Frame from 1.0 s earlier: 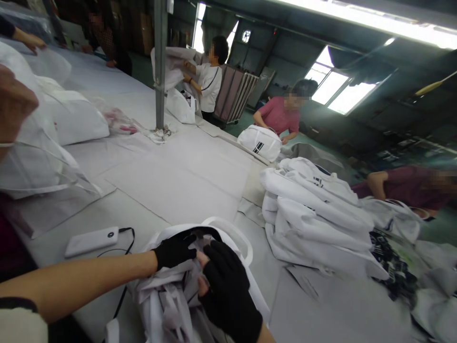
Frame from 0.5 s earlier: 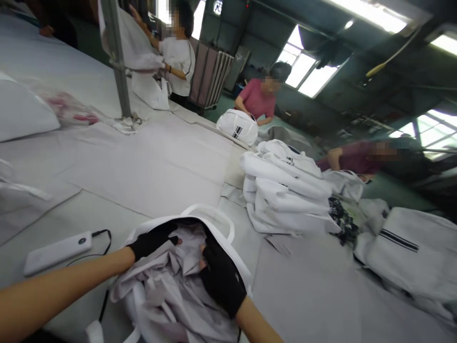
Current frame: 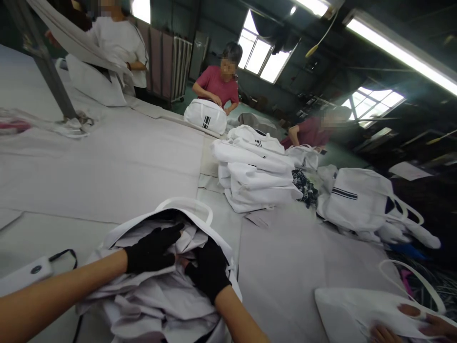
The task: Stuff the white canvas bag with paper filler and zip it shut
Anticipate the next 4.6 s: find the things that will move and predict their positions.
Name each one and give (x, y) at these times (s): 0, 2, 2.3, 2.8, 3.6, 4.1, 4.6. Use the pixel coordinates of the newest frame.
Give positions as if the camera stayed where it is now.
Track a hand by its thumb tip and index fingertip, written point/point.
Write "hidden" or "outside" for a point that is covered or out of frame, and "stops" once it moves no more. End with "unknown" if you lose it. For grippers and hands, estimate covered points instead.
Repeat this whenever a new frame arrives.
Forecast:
white canvas bag with handles: (168, 276) (178, 286) (178, 286) (166, 287) (178, 298) (179, 309) (173, 330)
crumpled grey paper filler: (164, 286) (180, 271) (173, 273) (172, 277) (176, 275) (169, 283) (159, 297)
left hand: (169, 254)/(179, 234) (202, 307)/(233, 288) (191, 299)/(222, 286) (197, 298)/(220, 280) (227, 301)/(243, 283) unknown
right hand: (187, 262)/(192, 247) (239, 277)/(233, 270) (229, 254)/(236, 239) (240, 263)/(243, 259) (247, 307)/(243, 316) (233, 314)/(232, 324) (202, 262)/(205, 240)

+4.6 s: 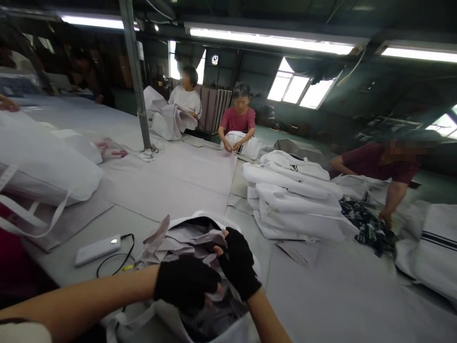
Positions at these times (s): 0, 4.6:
white canvas bag with handles: (191, 286) (159, 244)
crumpled grey paper filler: (186, 259) (180, 240)
left hand: (198, 281)/(210, 269) (143, 220)/(148, 224)
right hand: (219, 249)/(223, 232) (162, 223)/(161, 236)

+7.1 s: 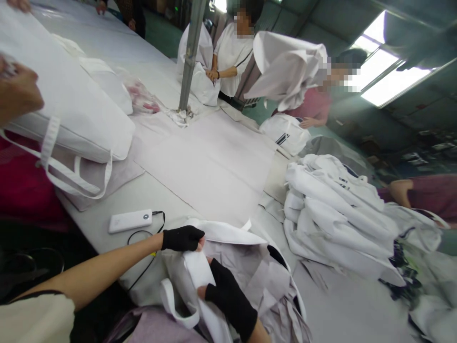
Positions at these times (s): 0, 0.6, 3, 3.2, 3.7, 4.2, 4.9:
white canvas bag with handles: (225, 286) (244, 336) outside outside outside outside outside
crumpled grey paper filler: hidden outside outside outside outside (295, 339) (287, 341)
left hand: (200, 248)/(199, 249) (240, 303)/(244, 299) outside outside outside outside outside

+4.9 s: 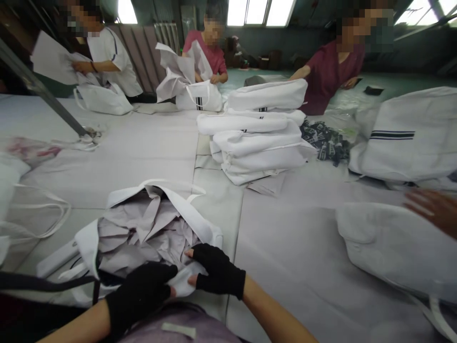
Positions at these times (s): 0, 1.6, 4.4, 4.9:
white canvas bag with handles: (146, 250) (145, 245) (131, 254) (129, 251)
crumpled grey paper filler: (143, 236) (139, 232) (166, 250) (164, 246)
left hand: (169, 283)/(173, 268) (189, 268)/(192, 251) (134, 250)/(131, 247) (135, 247)/(136, 244)
right hand: (192, 280)/(187, 251) (196, 230)/(196, 230) unknown

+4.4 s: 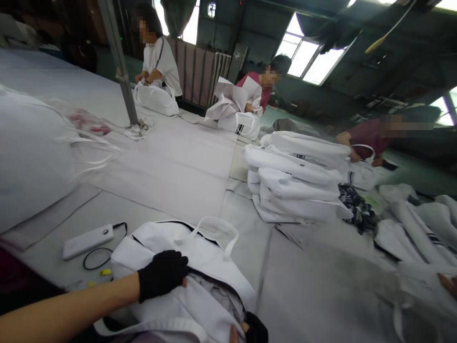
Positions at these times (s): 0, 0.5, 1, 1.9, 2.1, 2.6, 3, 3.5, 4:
white canvas bag with handles: (182, 281) (181, 277) (176, 274) (157, 278) (157, 279) (160, 276) stops
crumpled grey paper filler: (218, 293) (216, 287) (205, 274) (196, 284) (195, 284) stops
left hand: (186, 278)/(182, 273) (186, 275)/(185, 270) (189, 263)/(189, 259) (162, 277)/(165, 271) (154, 278)/(161, 275) (156, 272)/(164, 259) (157, 278)/(166, 261) (157, 281)/(166, 263) (160, 282)/(167, 264)

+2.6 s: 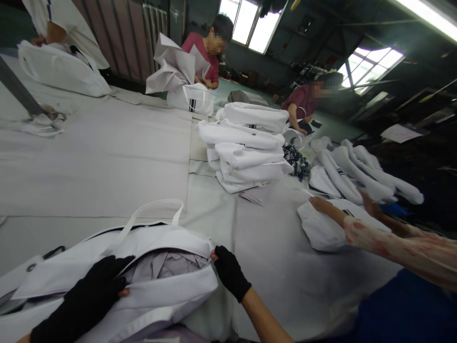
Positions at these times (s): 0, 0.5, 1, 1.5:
left hand: (118, 282)/(125, 264) (121, 286)/(127, 265) (121, 289)/(127, 267) (124, 289)/(128, 268)
right hand: (214, 256)/(211, 253) (207, 263)/(209, 254) (210, 260)/(209, 251) (202, 259)/(201, 239)

